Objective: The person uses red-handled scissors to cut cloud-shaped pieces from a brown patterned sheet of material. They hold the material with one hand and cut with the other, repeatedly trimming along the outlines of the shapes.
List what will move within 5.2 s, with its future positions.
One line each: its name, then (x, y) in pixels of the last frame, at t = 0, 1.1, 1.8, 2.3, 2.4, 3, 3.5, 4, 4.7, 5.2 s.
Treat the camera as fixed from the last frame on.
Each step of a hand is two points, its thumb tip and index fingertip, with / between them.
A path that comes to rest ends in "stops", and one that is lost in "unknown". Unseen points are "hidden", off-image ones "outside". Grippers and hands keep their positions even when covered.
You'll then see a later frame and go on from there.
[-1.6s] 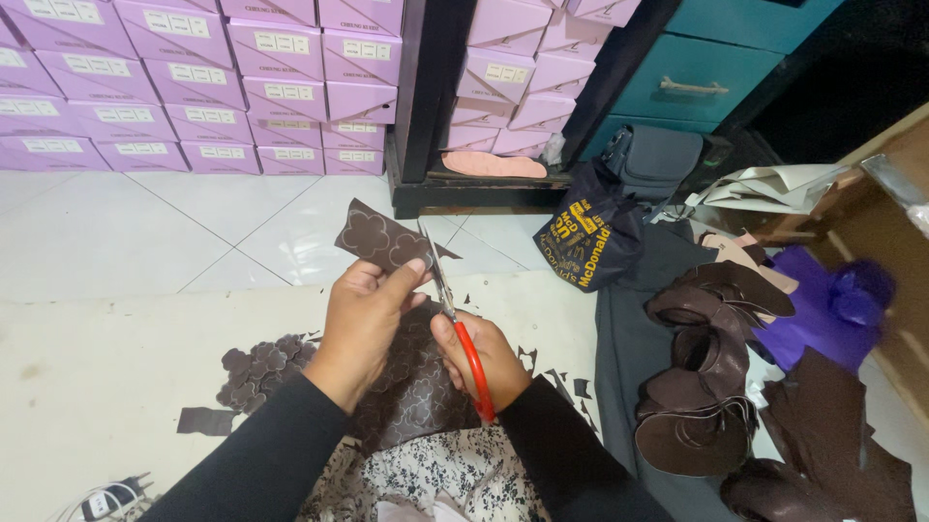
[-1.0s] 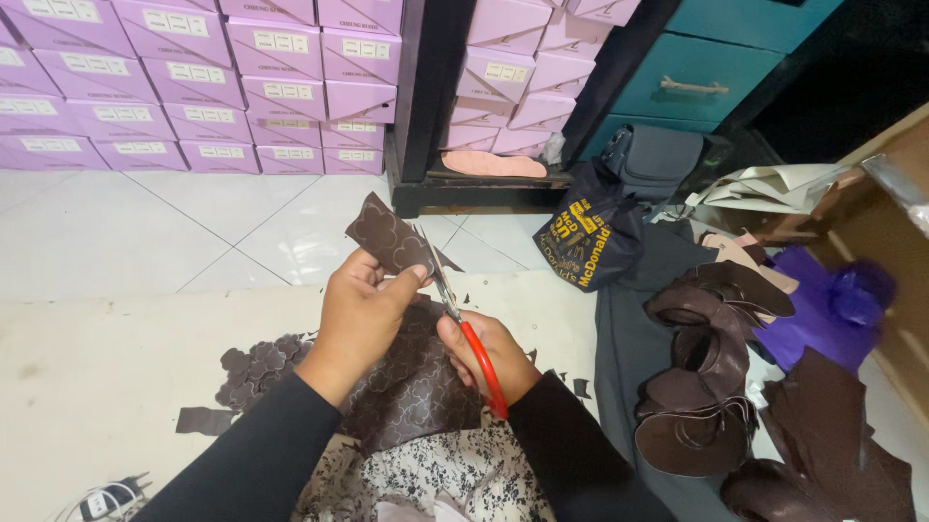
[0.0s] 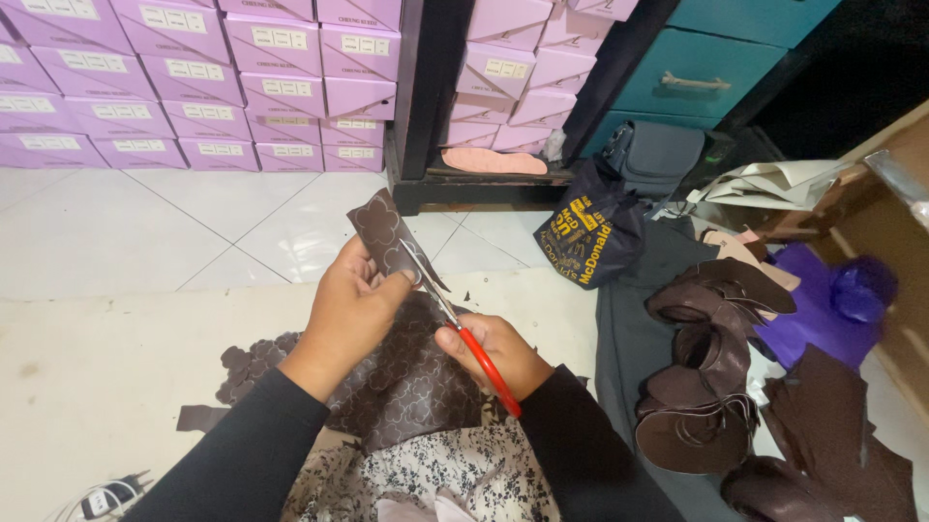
small brown patterned leather piece: (388, 239) (398, 248) (400, 267) (400, 265) (400, 265) (390, 262) (382, 259) (391, 250) stops
left hand: (410, 272)/(409, 245) (422, 274)/(417, 248) (426, 275)/(428, 274) (423, 272)/(431, 272) (423, 270)/(430, 272) (424, 266)/(425, 266) (411, 270)/(417, 265) (424, 264)/(426, 265) stops
right hand: (441, 330)/(454, 359) (455, 325)/(458, 355) (452, 317)/(454, 346) (446, 314)/(443, 343) (444, 314)/(443, 343) (445, 313)/(450, 349) (443, 320)/(454, 353) (446, 312)/(458, 347) (450, 309)/(450, 348) (444, 313)/(454, 351)

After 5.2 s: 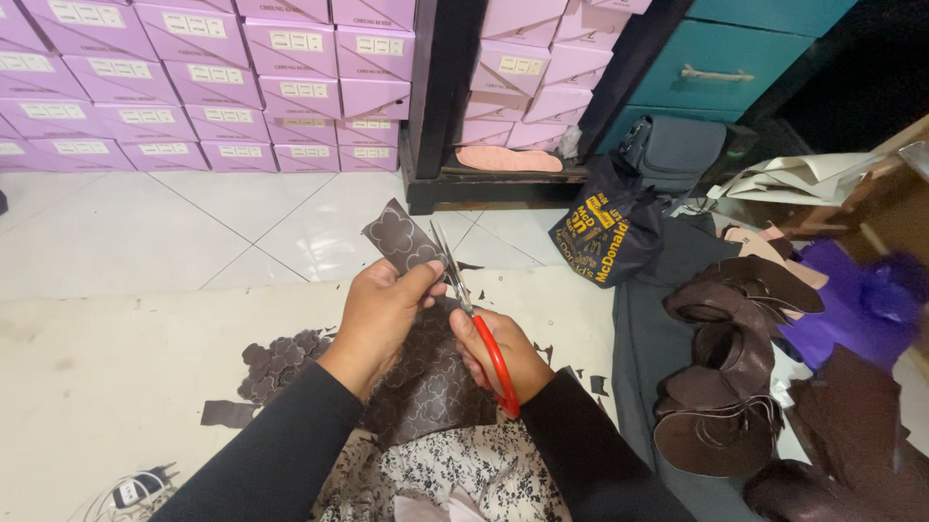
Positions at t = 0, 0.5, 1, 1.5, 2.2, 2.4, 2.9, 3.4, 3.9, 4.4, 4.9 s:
small brown patterned leather piece: (405, 242) (405, 236) (415, 235) (415, 236) (413, 233) (414, 232) (417, 228) (426, 238) (429, 241) stops
left hand: (435, 266)/(440, 268) (426, 264)/(433, 267) (426, 262)/(432, 264) (427, 261)/(435, 271) (426, 257)/(434, 267) (426, 258)/(434, 266) (425, 255)/(434, 263) (429, 270)/(431, 282) (427, 272)/(430, 282) (428, 277)/(430, 287) (436, 274)/(435, 273)
right hand: (458, 310)/(469, 350) (466, 306)/(473, 345) (453, 323)/(458, 352) (450, 323)/(449, 347) (452, 318)/(462, 350) (454, 320)/(468, 354) (455, 316)/(464, 350) (460, 326)/(469, 356) (462, 330)/(475, 361) (457, 330)/(470, 357) (459, 325)/(466, 354)

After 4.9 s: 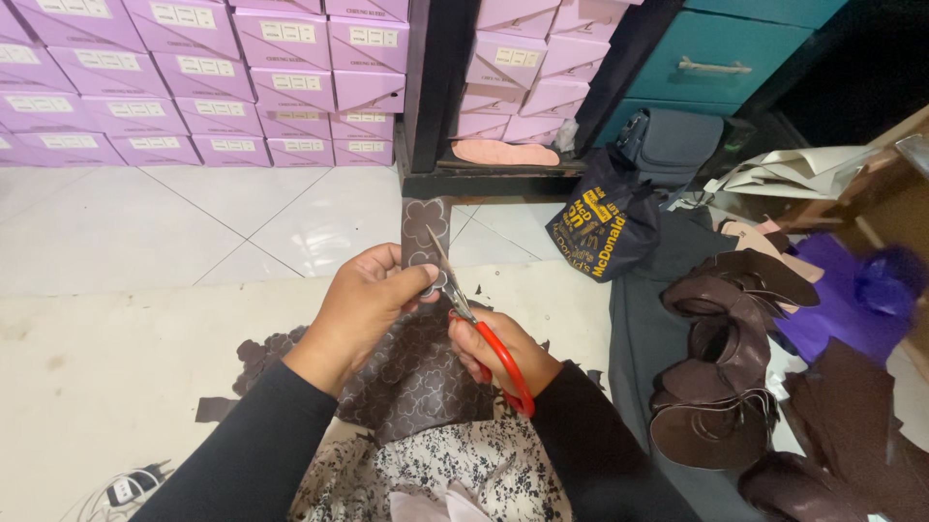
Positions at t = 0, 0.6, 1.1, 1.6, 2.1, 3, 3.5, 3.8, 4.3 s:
small brown patterned leather piece: (425, 241) (422, 236) (419, 237) (418, 240) (419, 239) (428, 243) (446, 239) stops
left hand: (432, 271)/(431, 269) (438, 262)/(436, 263) (435, 263)/(433, 263) (429, 268)/(436, 272) (422, 264)/(429, 266) (422, 265)/(427, 270) (442, 268)/(452, 268) (438, 269)/(446, 270) (425, 257)/(433, 266)

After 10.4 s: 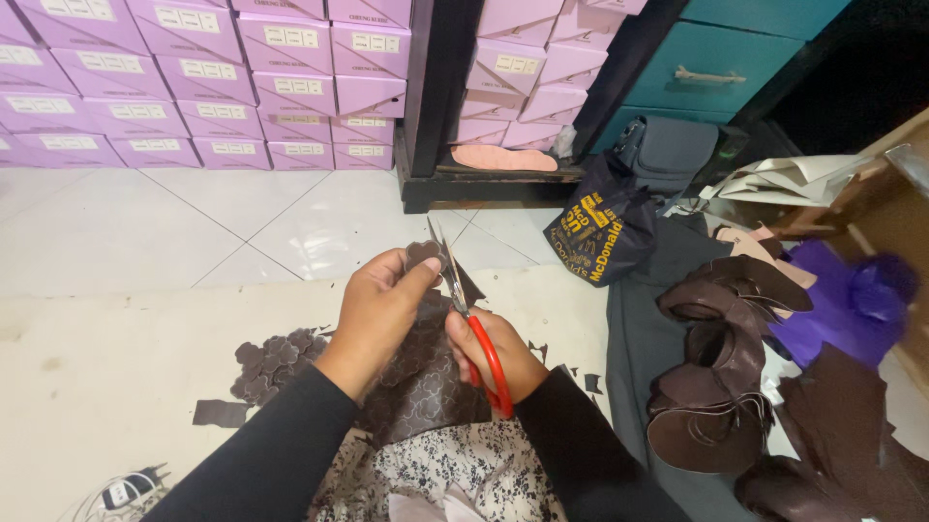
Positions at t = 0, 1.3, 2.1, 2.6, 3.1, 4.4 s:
left hand: (431, 265)/(441, 266) (426, 260)/(434, 268) (431, 264)/(437, 266) (434, 266)/(443, 270) (428, 263)/(436, 269) (424, 273)/(429, 282)

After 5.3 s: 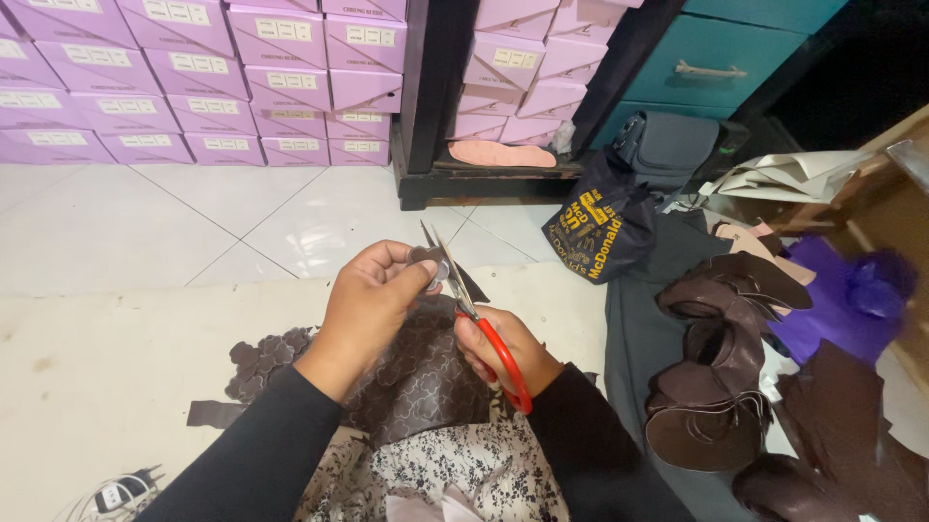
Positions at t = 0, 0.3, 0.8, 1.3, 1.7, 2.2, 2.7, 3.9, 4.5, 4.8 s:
red-handled scissors: (476, 319) (476, 316) (471, 314) (471, 313) (478, 301) (475, 304) (513, 299) stops
small brown patterned leather piece: (428, 264) (435, 261) (429, 258) (417, 261) (400, 271) hidden hidden (316, 321) stops
left hand: (429, 265)/(429, 263) (433, 263)/(425, 265) (428, 259)/(419, 261) (415, 262)/(415, 260) (393, 261)/(405, 263) (285, 324)/(256, 312) (380, 319)/(380, 318) (397, 359)/(400, 334) (392, 363)/(392, 359) (401, 357)/(407, 334)
right hand: (462, 320)/(474, 349) (461, 314)/(469, 346) (454, 313)/(466, 344) (452, 312)/(471, 350) (465, 299)/(477, 343) (458, 307)/(479, 347) (495, 295)/(505, 338) (496, 298)/(502, 334) (490, 301)/(492, 336) (490, 303)/(494, 338)

